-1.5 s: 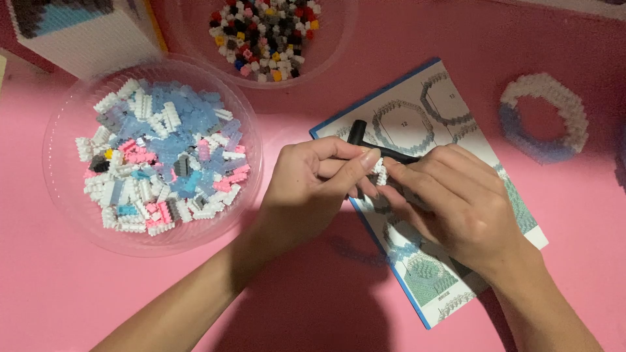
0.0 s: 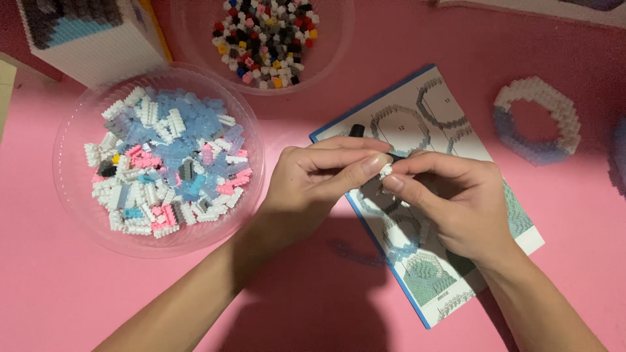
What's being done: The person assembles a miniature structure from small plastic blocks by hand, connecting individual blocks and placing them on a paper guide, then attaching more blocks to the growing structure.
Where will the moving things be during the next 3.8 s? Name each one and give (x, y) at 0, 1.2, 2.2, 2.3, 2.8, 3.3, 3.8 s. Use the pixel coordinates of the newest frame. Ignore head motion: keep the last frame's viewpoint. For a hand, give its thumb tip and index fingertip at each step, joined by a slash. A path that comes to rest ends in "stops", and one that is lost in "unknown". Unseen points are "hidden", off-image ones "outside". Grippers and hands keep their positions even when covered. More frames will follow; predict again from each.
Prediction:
left hand: (376, 161)/(389, 160) (380, 169)/(388, 171) (384, 172)/(382, 163) (387, 174)/(386, 171) (382, 172)/(389, 167) (372, 156)/(389, 179) (365, 154)/(392, 161)
right hand: (389, 180)/(387, 179) (383, 180)/(386, 182) (397, 181)/(398, 179) (398, 180)/(399, 178) (395, 186)/(399, 184) (402, 183)/(402, 180) (402, 182)/(404, 184)

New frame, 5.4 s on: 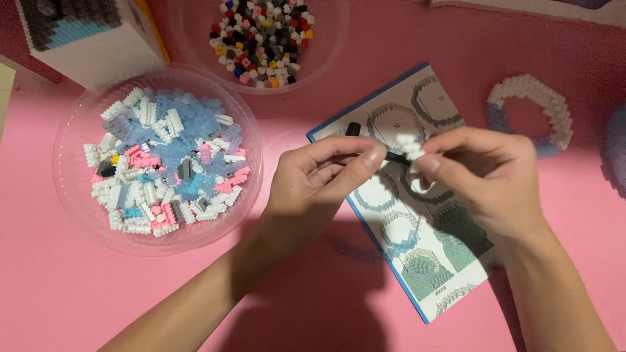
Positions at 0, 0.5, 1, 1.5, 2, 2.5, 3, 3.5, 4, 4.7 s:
white stepped block cluster: (410, 149) (457, 146) (400, 205) (429, 225) (421, 236) (420, 240) (409, 243) (398, 238) (394, 237) (393, 235)
translucent blue block arc: (373, 256) (373, 256) (373, 256) (373, 256) (373, 256) (373, 256) (373, 256) (362, 281) (361, 280) (367, 295)
left hand: (379, 158)/(387, 151) (360, 149)/(374, 156) (373, 166)/(379, 176) (405, 219)/(391, 209) (389, 223)/(377, 213) (391, 261)/(389, 209) (378, 254)/(385, 210) (372, 258)/(385, 211) (374, 263)/(382, 210) (365, 258)/(382, 210)
right hand: (420, 160)/(419, 155) (456, 164)/(462, 159) (407, 221)/(407, 226) (435, 248)/(445, 220) (421, 256)/(428, 228) (422, 258)/(429, 231) (409, 257)/(417, 232) (406, 251)/(407, 224) stops

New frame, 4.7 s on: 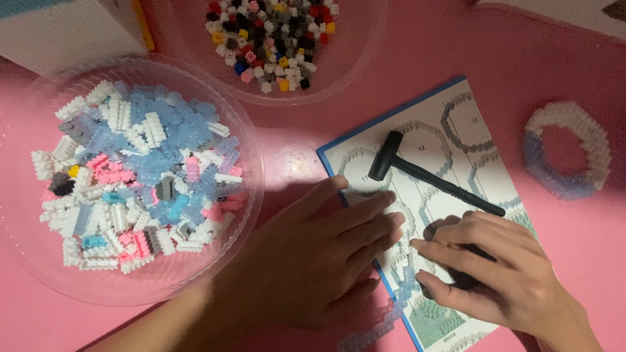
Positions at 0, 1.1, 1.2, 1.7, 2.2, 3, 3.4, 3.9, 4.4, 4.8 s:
black toy hammer: (427, 178) (427, 178) (427, 178) (427, 178) (491, 180) (463, 236) (475, 234) (547, 189) (605, 202) (605, 202)
white stepped block cluster: (410, 260) (406, 246) (405, 246) (415, 242) stops
translucent blue block arc: (379, 330) (375, 301) (378, 299) (390, 293) stops
blue-edged paper guide: (441, 222) (441, 222) (441, 222) (441, 222) (441, 222) (441, 222) (441, 222) (441, 222) (441, 222) (469, 223)
left hand: (376, 281)/(398, 228) (391, 256)/(386, 233) (397, 263)/(377, 251) (376, 255)/(399, 223) (392, 273)/(398, 223) (375, 250)/(406, 218) (374, 248)/(411, 213) (385, 250)/(406, 234) (409, 261)/(450, 211) (392, 227)/(408, 198)
right hand: (415, 273)/(419, 245) (431, 252)/(425, 250) (425, 250)/(425, 254) (463, 266)/(456, 235) (507, 219)/(519, 207) (535, 217)/(519, 252) (543, 220)/(532, 263) (607, 213)/(576, 238) (479, 215)/(479, 205) (493, 190)/(481, 203)

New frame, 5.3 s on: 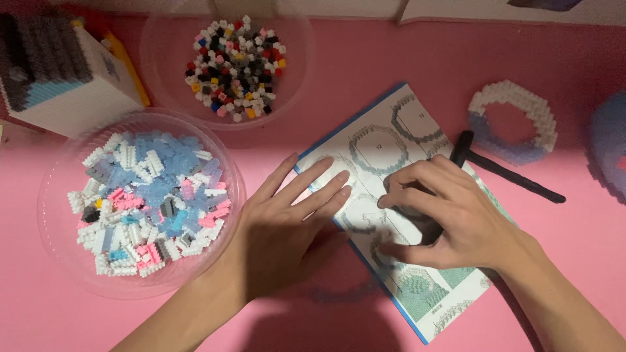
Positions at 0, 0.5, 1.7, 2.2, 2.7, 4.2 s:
white stepped block cluster: (383, 238) (396, 241) (401, 238) stops
right hand: (375, 244)/(385, 207) (397, 241)/(399, 212) (408, 247)/(418, 178) (411, 246)/(418, 179) (411, 244)/(417, 177) (406, 220)/(417, 178)

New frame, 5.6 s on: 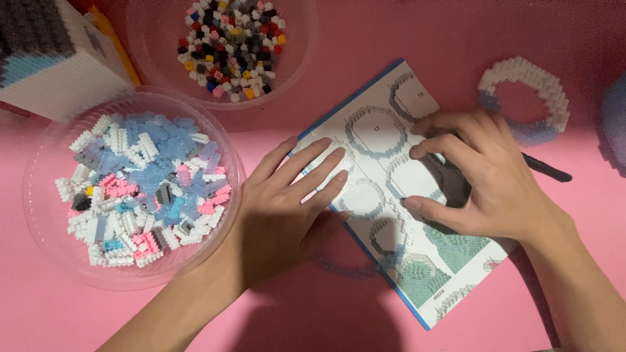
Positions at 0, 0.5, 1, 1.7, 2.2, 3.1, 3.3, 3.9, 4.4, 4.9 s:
white stepped block cluster: (402, 219) (402, 219) (402, 219) (402, 219) (402, 219) (402, 219) (402, 219) (402, 219) (390, 215) (394, 219)
small white block: hidden hidden hidden hidden hidden hidden hidden (324, 147) (416, 180) (414, 180)
left hand: (342, 206)/(344, 180) (341, 204)/(344, 180) (345, 207)/(344, 181) (346, 208)/(345, 180) (339, 210)/(342, 184) (328, 201)/(315, 179) (339, 201)/(324, 171) (370, 239)/(359, 187) (393, 306)/(394, 243) (384, 276)/(388, 237)
right hand: (405, 203)/(419, 159) (401, 204)/(418, 159) (401, 205)/(418, 157) (389, 208)/(417, 158) (397, 198)/(417, 158) (218, 155)/(240, 163) (238, 149)/(242, 165) (324, 154)/(332, 147) (426, 176)/(412, 177) (407, 193)/(408, 174)

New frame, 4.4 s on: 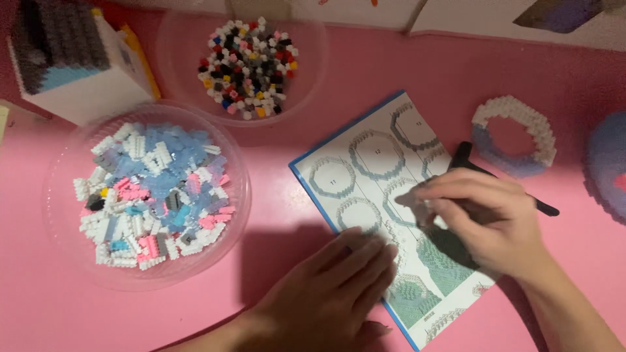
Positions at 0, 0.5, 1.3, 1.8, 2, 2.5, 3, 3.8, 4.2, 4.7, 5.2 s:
small white block: (419, 202) (416, 202) (417, 222) (414, 224) (413, 224) (411, 225) (399, 224) (396, 224) (392, 221) stops
left hand: (392, 322)/(395, 262) (384, 293)/(389, 255) (361, 269)/(374, 241) (376, 340)/(396, 257) (374, 337)/(394, 255) (370, 332)/(391, 256) (374, 332)/(390, 259) (378, 336)/(389, 259) (379, 332)/(389, 258) (377, 334)/(389, 258) (378, 339)/(390, 261)
right hand: (429, 200)/(415, 200) (409, 215)/(411, 197) (422, 250)/(408, 210) (419, 240)/(410, 215) (419, 240)/(411, 215) (418, 240)/(407, 215) (407, 240)/(397, 216) (404, 238)/(394, 215) (403, 237)/(390, 217) (400, 237)/(391, 216) (471, 218)/(457, 202)

